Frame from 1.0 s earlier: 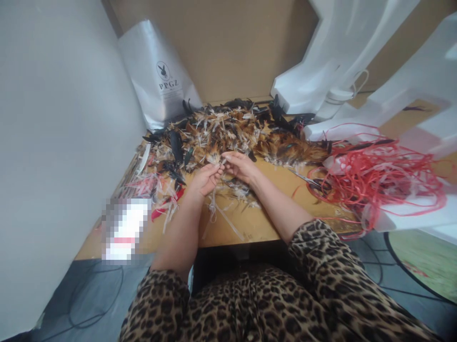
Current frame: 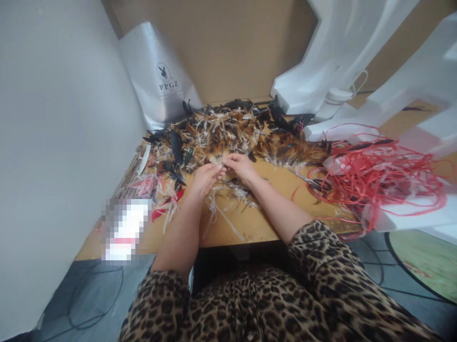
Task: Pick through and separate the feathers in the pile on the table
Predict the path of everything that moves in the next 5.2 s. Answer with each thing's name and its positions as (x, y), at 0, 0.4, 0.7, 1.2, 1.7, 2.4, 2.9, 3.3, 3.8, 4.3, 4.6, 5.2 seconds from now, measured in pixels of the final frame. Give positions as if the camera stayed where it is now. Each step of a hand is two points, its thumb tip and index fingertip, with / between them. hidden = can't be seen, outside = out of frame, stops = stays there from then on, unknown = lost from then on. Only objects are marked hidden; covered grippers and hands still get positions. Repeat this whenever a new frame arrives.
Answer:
bunch of brown and white feathers: (216, 158) (215, 158) (215, 158) (206, 153) (207, 153) (206, 153) (202, 152) (202, 153) (209, 154) (216, 157) (215, 157) (206, 153)
left hand: (223, 167)/(222, 168) (224, 167)/(223, 168) (224, 167)/(223, 169) (212, 160)/(211, 163) (215, 161)/(213, 164) (213, 161)/(210, 165) (209, 160)/(208, 162) (208, 161)/(209, 158) (216, 163)/(215, 164) (222, 166)/(221, 168) (221, 165)/(220, 167) (214, 162)/(213, 163)
right hand: (222, 160)/(224, 162) (222, 162)/(224, 164) (222, 162)/(224, 164) (232, 163)/(230, 163) (233, 167)/(232, 169) (231, 165)/(228, 165) (232, 161)/(229, 158) (221, 162)/(220, 158) (226, 157)/(226, 159) (224, 161)/(225, 164) (224, 161)/(223, 163) (224, 172)/(222, 173)

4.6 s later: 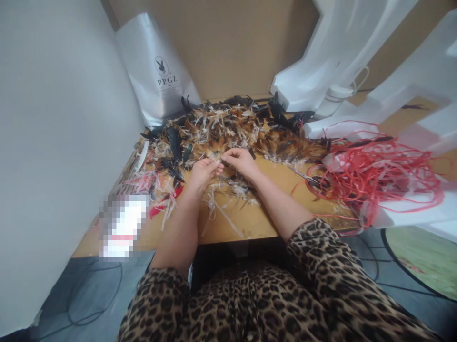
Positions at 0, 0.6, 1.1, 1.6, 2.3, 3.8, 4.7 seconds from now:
bunch of brown and white feathers: (214, 153) (205, 150) (211, 154) stops
right hand: (223, 158)/(223, 159) (223, 169)/(222, 170) (232, 153)/(228, 153) (232, 153)/(228, 153) (233, 152)/(229, 152) (221, 157)/(223, 160) (224, 155)/(224, 157)

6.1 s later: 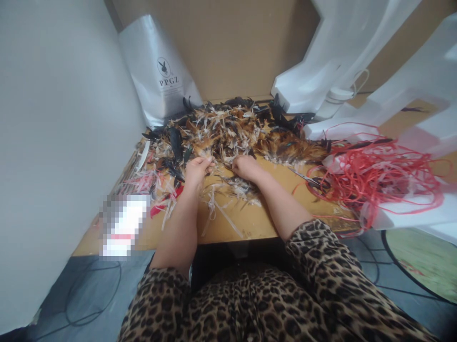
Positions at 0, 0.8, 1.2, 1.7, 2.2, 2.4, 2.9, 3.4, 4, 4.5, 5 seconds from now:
bunch of brown and white feathers: (204, 150) (207, 152) (202, 151) (210, 153) (215, 155) (216, 156) (217, 156) (214, 156) stops
thin dark brown feather: hidden (225, 163) (217, 156) (218, 153) hidden hidden hidden hidden hidden hidden hidden
left hand: (213, 158)/(212, 160) (217, 161)/(217, 162) (209, 158)/(209, 156) (218, 161)/(216, 162) (220, 163)/(221, 164) stops
right hand: (235, 167)/(235, 170) (233, 167)/(234, 168) (224, 160)/(225, 156) (223, 155)/(225, 157) (226, 157)/(227, 159) (226, 159)/(227, 161) (226, 157)/(226, 159) (224, 157)/(224, 159) stops

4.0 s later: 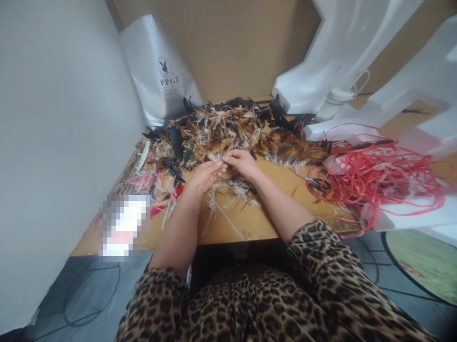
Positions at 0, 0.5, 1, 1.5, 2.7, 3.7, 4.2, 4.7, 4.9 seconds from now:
right hand: (223, 158)/(224, 161) (223, 158)/(223, 158) (223, 159)/(224, 161) (224, 159)/(224, 160) (221, 157)/(224, 158) (222, 160)/(224, 161) (221, 163)/(221, 158) (222, 165)/(221, 161) (235, 158)/(233, 156)

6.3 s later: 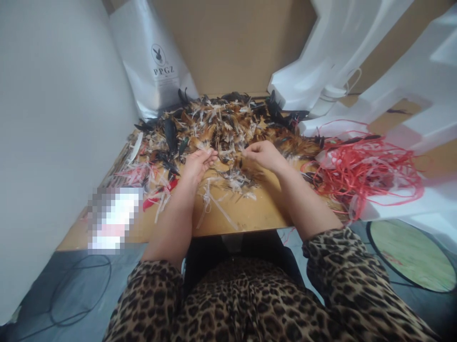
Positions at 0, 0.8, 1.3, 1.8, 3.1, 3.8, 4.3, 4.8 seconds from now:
bunch of brown and white feathers: (204, 143) (208, 146) (212, 149) (214, 150) (214, 152) (206, 146) stops
small brown and white feather: (236, 155) (214, 148) hidden hidden hidden hidden hidden hidden
left hand: (212, 151)/(213, 152) (216, 152)/(215, 155) (218, 156)/(218, 158) (219, 158)/(220, 160) (222, 160)/(221, 163) (215, 153)/(215, 156) (210, 151)/(210, 154) (213, 153)/(213, 153)
right hand: (242, 155)/(243, 158) (218, 154)/(219, 156) (219, 155)/(222, 153) (221, 155)/(224, 154) (218, 154)/(224, 158) (229, 145)/(229, 144) (229, 151)/(227, 151) (229, 146)/(231, 147)

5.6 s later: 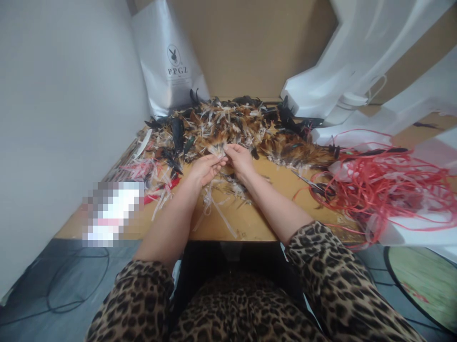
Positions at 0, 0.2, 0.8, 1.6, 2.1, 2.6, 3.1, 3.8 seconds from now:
bunch of brown and white feathers: (216, 148) (215, 149) (211, 147) (208, 145) (205, 144) (204, 143) (208, 144) (215, 148)
brown feather with white base: hidden hidden hidden (232, 142) (226, 142) (222, 152) (225, 146) (224, 146)
left hand: (222, 157)/(223, 157) (222, 157)/(222, 158) (219, 154)/(218, 157) (216, 153)/(216, 152) (212, 150)/(213, 148) (213, 149)/(212, 150) (218, 152)/(217, 153) (221, 155)/(221, 157)
right hand: (224, 147)/(225, 149) (224, 147)/(224, 149) (233, 157)/(232, 155) (235, 146)/(238, 149) (228, 148)/(228, 151) (227, 154)/(228, 156) (224, 152)/(226, 154) (222, 148)/(225, 150)

